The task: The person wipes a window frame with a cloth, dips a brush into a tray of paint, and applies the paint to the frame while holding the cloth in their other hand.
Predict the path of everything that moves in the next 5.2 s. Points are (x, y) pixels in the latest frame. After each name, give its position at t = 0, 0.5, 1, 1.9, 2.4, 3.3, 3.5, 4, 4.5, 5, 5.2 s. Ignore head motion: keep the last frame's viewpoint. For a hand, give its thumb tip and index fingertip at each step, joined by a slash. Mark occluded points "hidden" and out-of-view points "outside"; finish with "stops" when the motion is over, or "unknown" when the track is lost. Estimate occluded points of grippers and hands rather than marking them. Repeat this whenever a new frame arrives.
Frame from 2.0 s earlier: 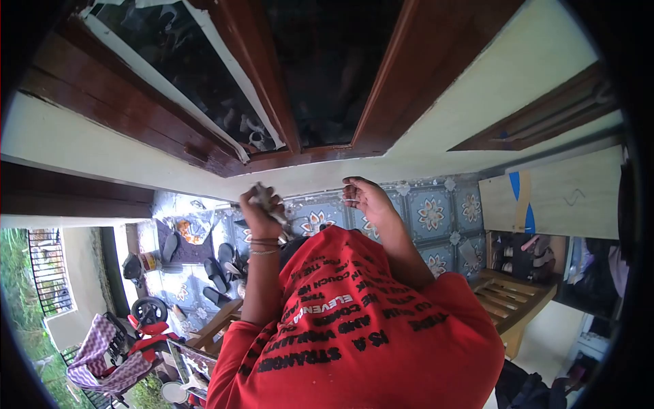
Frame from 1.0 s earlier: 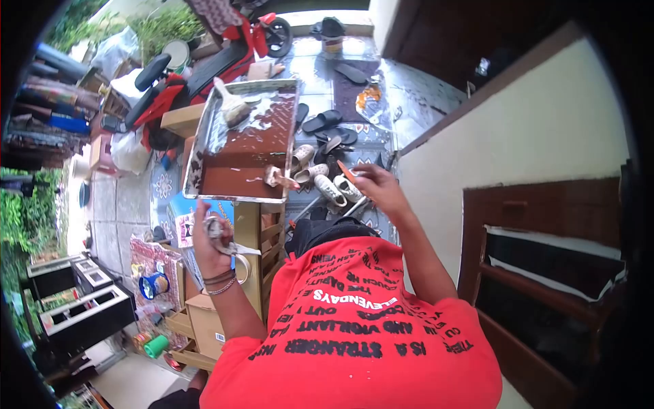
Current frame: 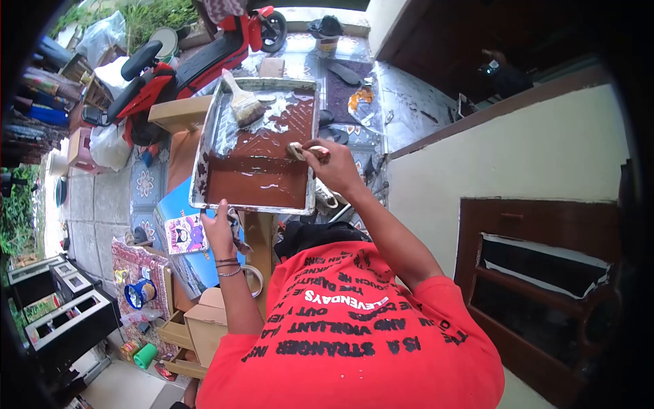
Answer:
crumpled grey cloth: (236, 227) (352, 200) (369, 202) (394, 205) (386, 199) (373, 204) (369, 207) (415, 202) (454, 276) (459, 298) (456, 294)
small paintbrush with brown-stained bristles and handle: (304, 151) (454, 248) (469, 315) (472, 303) (473, 303) (480, 298) (480, 300) (471, 308) (432, 341) (413, 356) (432, 351)
left hand: (219, 202)/(210, 202) (362, 164)/(348, 145) (435, 196)/(433, 180) (406, 178)/(401, 165) (395, 176)/(390, 164) (381, 177)/(379, 168) (376, 177)/(376, 168) (421, 201)/(419, 193) (458, 271)/(461, 271) (468, 296)/(464, 296) (467, 292)/(463, 293)
right hand: (309, 153)/(310, 145) (439, 259)/(444, 254) (466, 319)/(471, 316) (464, 306)/(470, 302) (463, 303)/(469, 302) (473, 296)/(476, 298) (472, 301)/(474, 302) (468, 312)/(472, 310) (433, 343)/(434, 343) (413, 358)/(413, 358) (431, 355)/(431, 353)

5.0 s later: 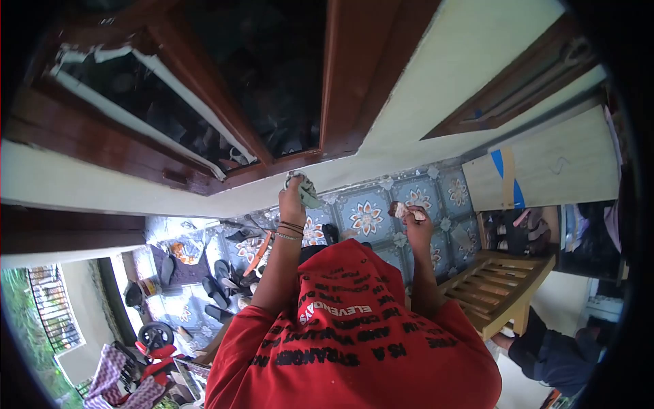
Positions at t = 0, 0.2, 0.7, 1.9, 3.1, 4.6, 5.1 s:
crumpled grey cloth: (305, 189) (301, 195) (272, 232) (318, 193) (259, 257) (309, 191) (304, 168)
small paintbrush with brown-stained bristles and handle: (406, 212) (391, 199) (329, 170) (384, 188) (235, 242) (211, 261) (206, 255)
left hand: (300, 177)/(303, 177) (295, 180)/(299, 182) (248, 218)/(261, 215) (308, 172)/(318, 178) (242, 240)/(249, 240) (216, 260)/(227, 261) (212, 256)/(224, 258)
right hand: (408, 212)/(408, 210) (396, 201)/(395, 198) (334, 173)/(332, 169) (392, 191)/(391, 187) (266, 252)/(269, 241) (304, 182)/(302, 174) (295, 164)/(303, 154)

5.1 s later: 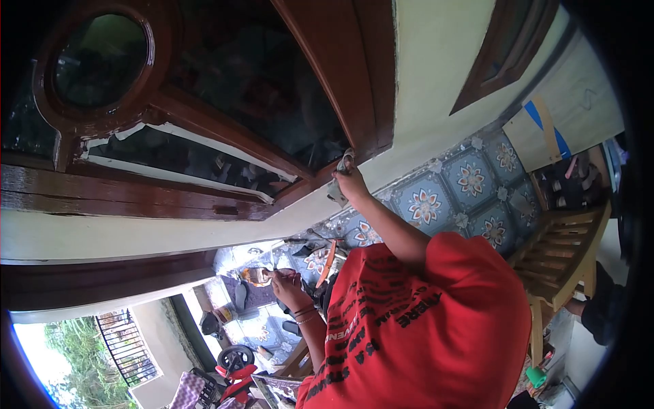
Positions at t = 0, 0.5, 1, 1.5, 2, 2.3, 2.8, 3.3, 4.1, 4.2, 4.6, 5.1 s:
crumpled grey cloth: (342, 175) (344, 178) (319, 215) (339, 208) (327, 228) (330, 238) (359, 193) (356, 170) (327, 179) (335, 173) (350, 183) (321, 172)
small paintbrush with brown-stained bristles and handle: (267, 274) (263, 274) (261, 282) (273, 278) (295, 252) (288, 251) (290, 250) (283, 263) (270, 267) (272, 266) (277, 261) (280, 272)
left hand: (272, 274)/(283, 274) (270, 273)/(282, 272) (268, 281)/(279, 280) (280, 276)/(288, 273) (316, 251)/(318, 254) (315, 255)/(310, 255) (316, 249)/(316, 252) (306, 259)/(303, 263) (287, 263)/(290, 265) (289, 263)/(292, 264) (296, 263)/(297, 260) (297, 271)/(295, 266)
right hand: (332, 173)/(339, 161) (337, 169)/(343, 164) (314, 205)/(308, 200) (343, 201)/(338, 192) (331, 224)/(324, 216) (361, 226)/(366, 222) (350, 185)/(356, 185) (350, 156)/(359, 157) (325, 160)/(325, 161) (337, 155)/(332, 160) (346, 169)/(344, 170) (320, 153)/(314, 158)

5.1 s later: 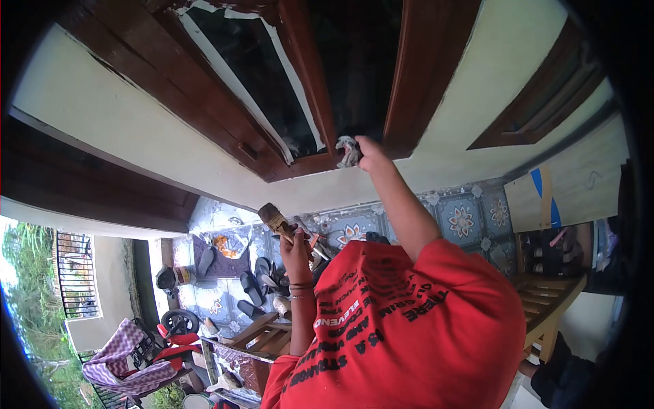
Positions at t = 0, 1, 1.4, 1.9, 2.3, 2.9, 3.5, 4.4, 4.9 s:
crumpled grey cloth: (347, 151) (379, 121) (344, 227) (335, 245) (352, 230) (355, 234) (356, 220) (354, 218) (349, 218)
small paintbrush with brown-stained bristles and handle: (281, 226) (288, 225) (296, 217) (314, 206) (364, 196) (476, 38) outside outside outside
left hand: (299, 230)/(298, 226) (305, 231)/(305, 227) (305, 222)/(320, 217) (311, 206)/(332, 207) (333, 201)/(349, 215) (349, 201)/(354, 212) (346, 188)/(351, 201) (343, 191)/(347, 200) (337, 196)/(338, 199)
right hand: (353, 135)/(346, 137) (387, 100)/(371, 106) (336, 209)/(334, 205) (330, 235)/(331, 206) (362, 204)/(360, 191) (489, 62)/(493, 45) (465, 9)/outside outside (452, 18)/(451, 4)

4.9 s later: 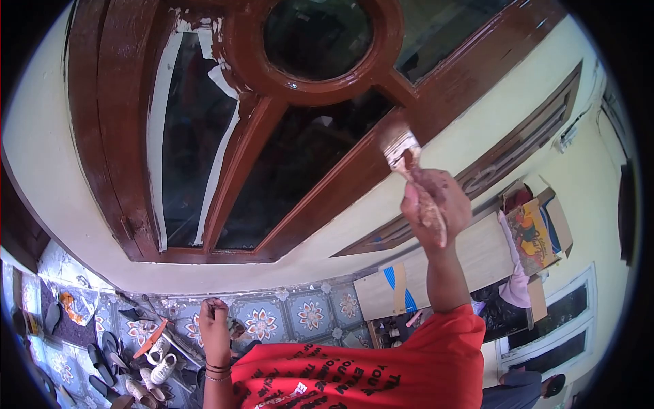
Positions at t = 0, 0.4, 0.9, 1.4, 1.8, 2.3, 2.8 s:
crumpled grey cloth: (234, 327) (227, 318) (216, 309) (218, 309) (212, 312) (206, 317) (200, 321)
small paintbrush with brown-stained bristles and handle: (409, 169) (404, 181) (385, 189) (359, 210) (333, 229) (306, 251) (284, 267)
left hand: (221, 304)/(222, 307) (221, 315)/(219, 306) (216, 311)/(208, 303) (215, 311)/(208, 307) (207, 311)/(201, 310) (199, 316)/(194, 315) (194, 320)/(188, 319)
right hand: (408, 188)/(416, 179) (401, 202)/(407, 193) (382, 210)/(389, 205) (355, 227)/(359, 219) (331, 246)/(335, 242) (307, 263)/(308, 259) (284, 279)/(286, 274)

